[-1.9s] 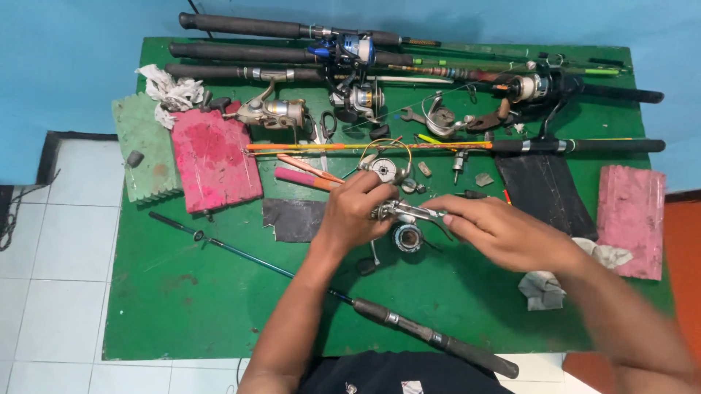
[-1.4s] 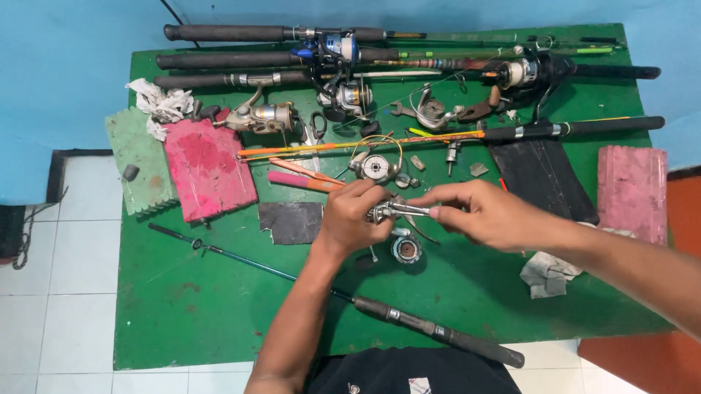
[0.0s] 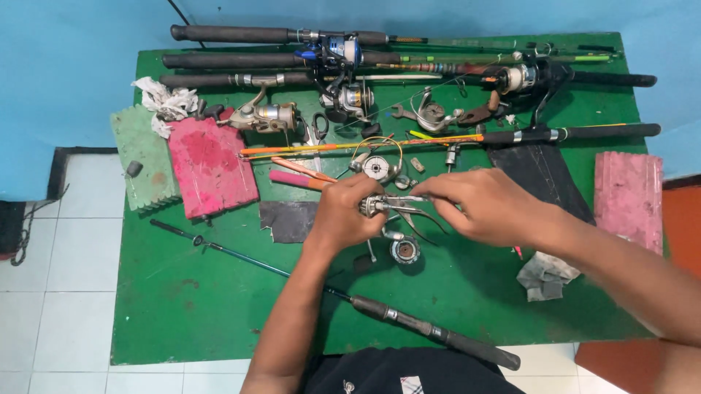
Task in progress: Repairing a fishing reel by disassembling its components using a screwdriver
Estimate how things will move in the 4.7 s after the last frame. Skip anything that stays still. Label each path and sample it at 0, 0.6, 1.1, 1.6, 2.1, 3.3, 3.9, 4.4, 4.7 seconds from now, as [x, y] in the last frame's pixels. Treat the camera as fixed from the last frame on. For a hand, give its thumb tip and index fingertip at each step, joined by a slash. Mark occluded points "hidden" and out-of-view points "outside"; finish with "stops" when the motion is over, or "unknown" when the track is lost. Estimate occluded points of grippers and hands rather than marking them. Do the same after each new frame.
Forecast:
small purple-handled screwdriver: [422, 198] [416, 197] [423, 194] [416, 201] [406, 199] [420, 206] [407, 207] [412, 201] [412, 197]
left hand: [381, 209]/[382, 199] [384, 216]/[382, 207] [382, 208]/[384, 199] [386, 208]/[384, 200] [381, 213]/[380, 207] [388, 215]/[387, 206] [383, 220]/[382, 213] [383, 213]/[385, 206] [383, 209]/[382, 203]
right hand: [437, 198]/[420, 193] [435, 195]/[418, 196] [434, 203]/[422, 195] [427, 199]/[412, 207] [425, 203]/[407, 200] [429, 213]/[418, 209] [419, 201]/[427, 204] [420, 197]/[427, 197] [424, 194]/[428, 199]

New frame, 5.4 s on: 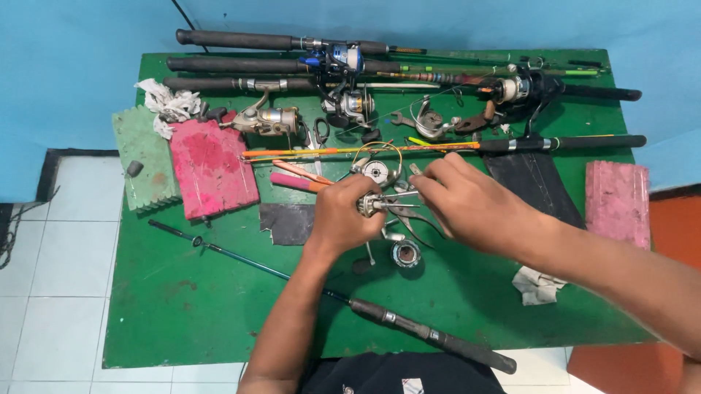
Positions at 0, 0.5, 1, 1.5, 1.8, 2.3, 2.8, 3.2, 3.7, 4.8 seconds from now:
small purple-handled screwdriver: [414, 194] [413, 200] [409, 201] [421, 200] [429, 200] [417, 202] [416, 198] [419, 203] [410, 202] [413, 196]
right hand: [422, 191]/[421, 187] [425, 203]/[416, 204] [420, 198]/[417, 198] [439, 211]/[428, 201] [441, 204]/[435, 207] [442, 195]/[425, 197] [425, 205]/[418, 195] [438, 208]/[415, 203] [429, 195]/[417, 189] [429, 192]/[430, 198]

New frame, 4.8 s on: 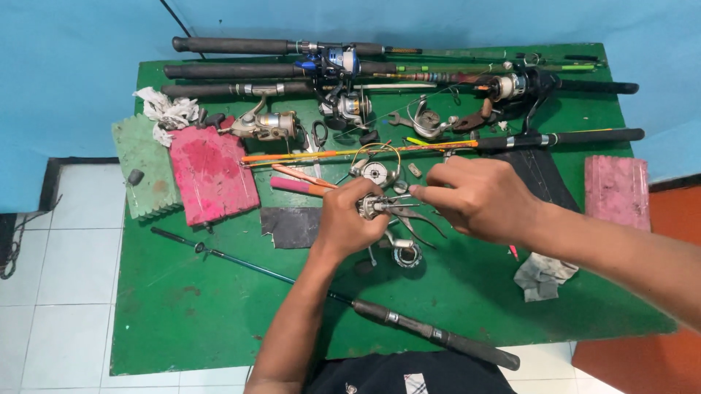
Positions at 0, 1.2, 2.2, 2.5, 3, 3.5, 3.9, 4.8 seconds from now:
silver fishing reel body with crank handle: [370, 207] [373, 201] [386, 202] stops
small purple-handled screwdriver: [411, 197] [428, 188] [432, 173] stops
left hand: [383, 212]/[381, 205] [384, 207]/[380, 195] [398, 206]/[396, 182] [401, 200]/[394, 178] stops
right hand: [426, 193]/[428, 198] [434, 190]/[426, 173] [409, 198]/[409, 196] [410, 192]/[411, 194] [409, 191]/[408, 194] [413, 193]/[413, 197] stops

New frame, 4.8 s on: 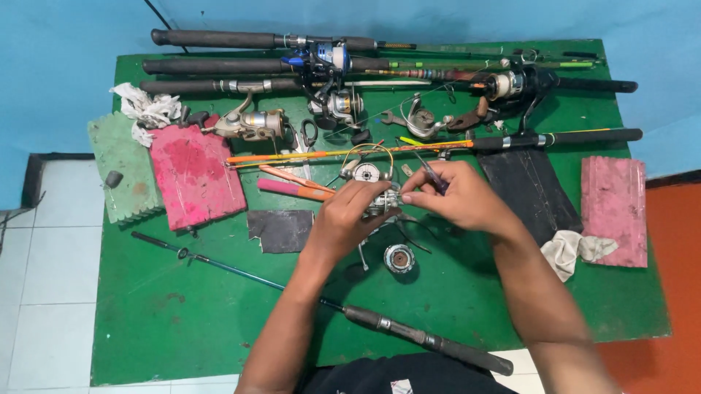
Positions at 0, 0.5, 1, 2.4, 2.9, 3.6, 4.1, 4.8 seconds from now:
silver fishing reel body with crank handle: [382, 204] [384, 208] [392, 206] [354, 204] [376, 204] [392, 208] stops
small purple-handled screwdriver: [432, 175] [436, 174] [435, 179] [430, 201] [456, 205] [456, 206] [459, 208] [462, 215]
left hand: [395, 204]/[391, 180] [396, 205]/[399, 183] [397, 206]/[400, 189] [380, 221]/[365, 190] [397, 227]/[390, 184] [405, 216]/[404, 192] stops
right hand: [410, 203]/[410, 199] [414, 199]/[414, 200] [414, 196]/[416, 202] [424, 206]/[423, 201] [422, 205]/[418, 200] [417, 217]/[419, 206] [418, 215]/[421, 205] [420, 216]/[428, 209]

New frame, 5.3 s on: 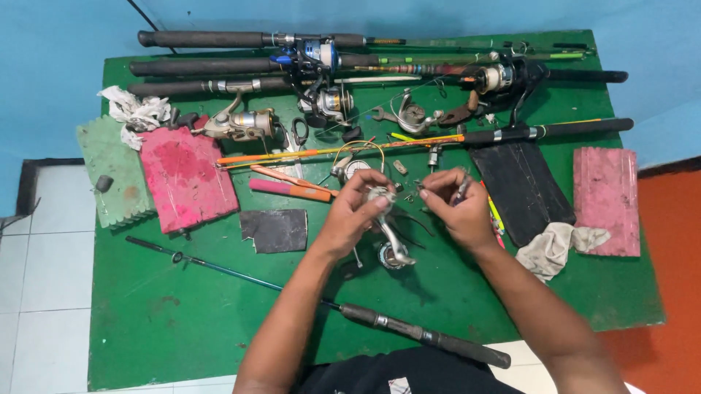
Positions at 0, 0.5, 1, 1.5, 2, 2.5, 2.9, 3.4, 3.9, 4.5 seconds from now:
silver fishing reel body with crank handle: [379, 200] [359, 194] [358, 196] [362, 191] [378, 205] [361, 185] [359, 177] [365, 187] [356, 190] [357, 201]
small purple-handled screwdriver: [460, 192] [411, 210] [420, 205] [416, 206] [448, 203] [463, 182] [430, 186] [432, 187] [445, 174] [410, 204]
small metal ring bearing: hidden hidden hidden hidden [407, 203] [428, 174] [417, 180] stops
left hand: [384, 198]/[382, 179] [362, 187]/[364, 173] [360, 184]/[364, 173] [373, 183]/[370, 173] [401, 210]/[392, 191] [355, 179]/[364, 169] [351, 185]/[358, 155] [360, 201]/[364, 165] [354, 194]/[367, 170] [370, 202]/[376, 181]
right hand: [421, 195]/[429, 188] [407, 212]/[401, 200] [412, 204]/[407, 197] [406, 208]/[405, 204] [407, 214]/[409, 195] [426, 183]/[429, 168] [422, 187]/[419, 178] [418, 189]/[421, 169] [449, 197]/[444, 164] [423, 210]/[394, 196]

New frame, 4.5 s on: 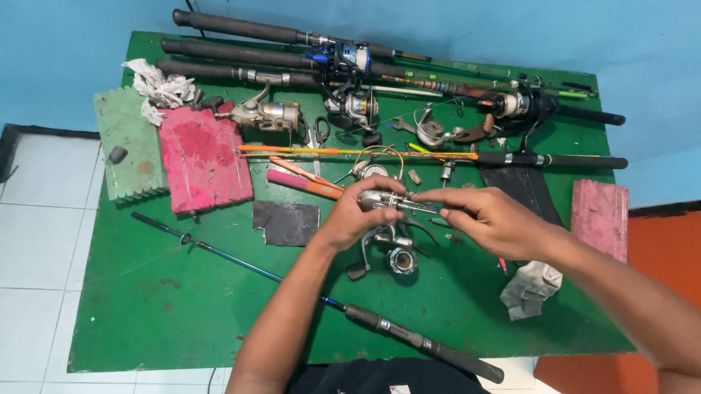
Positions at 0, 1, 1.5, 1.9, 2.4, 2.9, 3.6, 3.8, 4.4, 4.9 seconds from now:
silver fishing reel body with crank handle: [379, 202] [376, 208] [373, 210] [370, 207] [364, 199] [361, 192] [364, 193] [363, 191] [361, 195] [358, 190]
small purple-handled screwdriver: [436, 210] [415, 223] [417, 229] [407, 226] [403, 214] [406, 199] [407, 201] [405, 199] [408, 208] [400, 195]
left hand: [394, 205]/[399, 185] [375, 173]/[386, 194] [370, 172]/[382, 193] [359, 168]/[377, 191] [351, 163]/[367, 186] [356, 156]/[365, 174] [372, 170]/[365, 187] [373, 168]/[365, 184] [371, 171]/[365, 184] [361, 168]/[360, 182]
right hand: [449, 217]/[420, 201] [428, 225]/[402, 214] [426, 223]/[409, 219] [417, 225]/[419, 230] [404, 219]/[414, 223] [413, 206]/[420, 206] [412, 209]/[407, 205] [422, 204]/[409, 204] [417, 204]/[404, 206] [414, 202]/[402, 195]

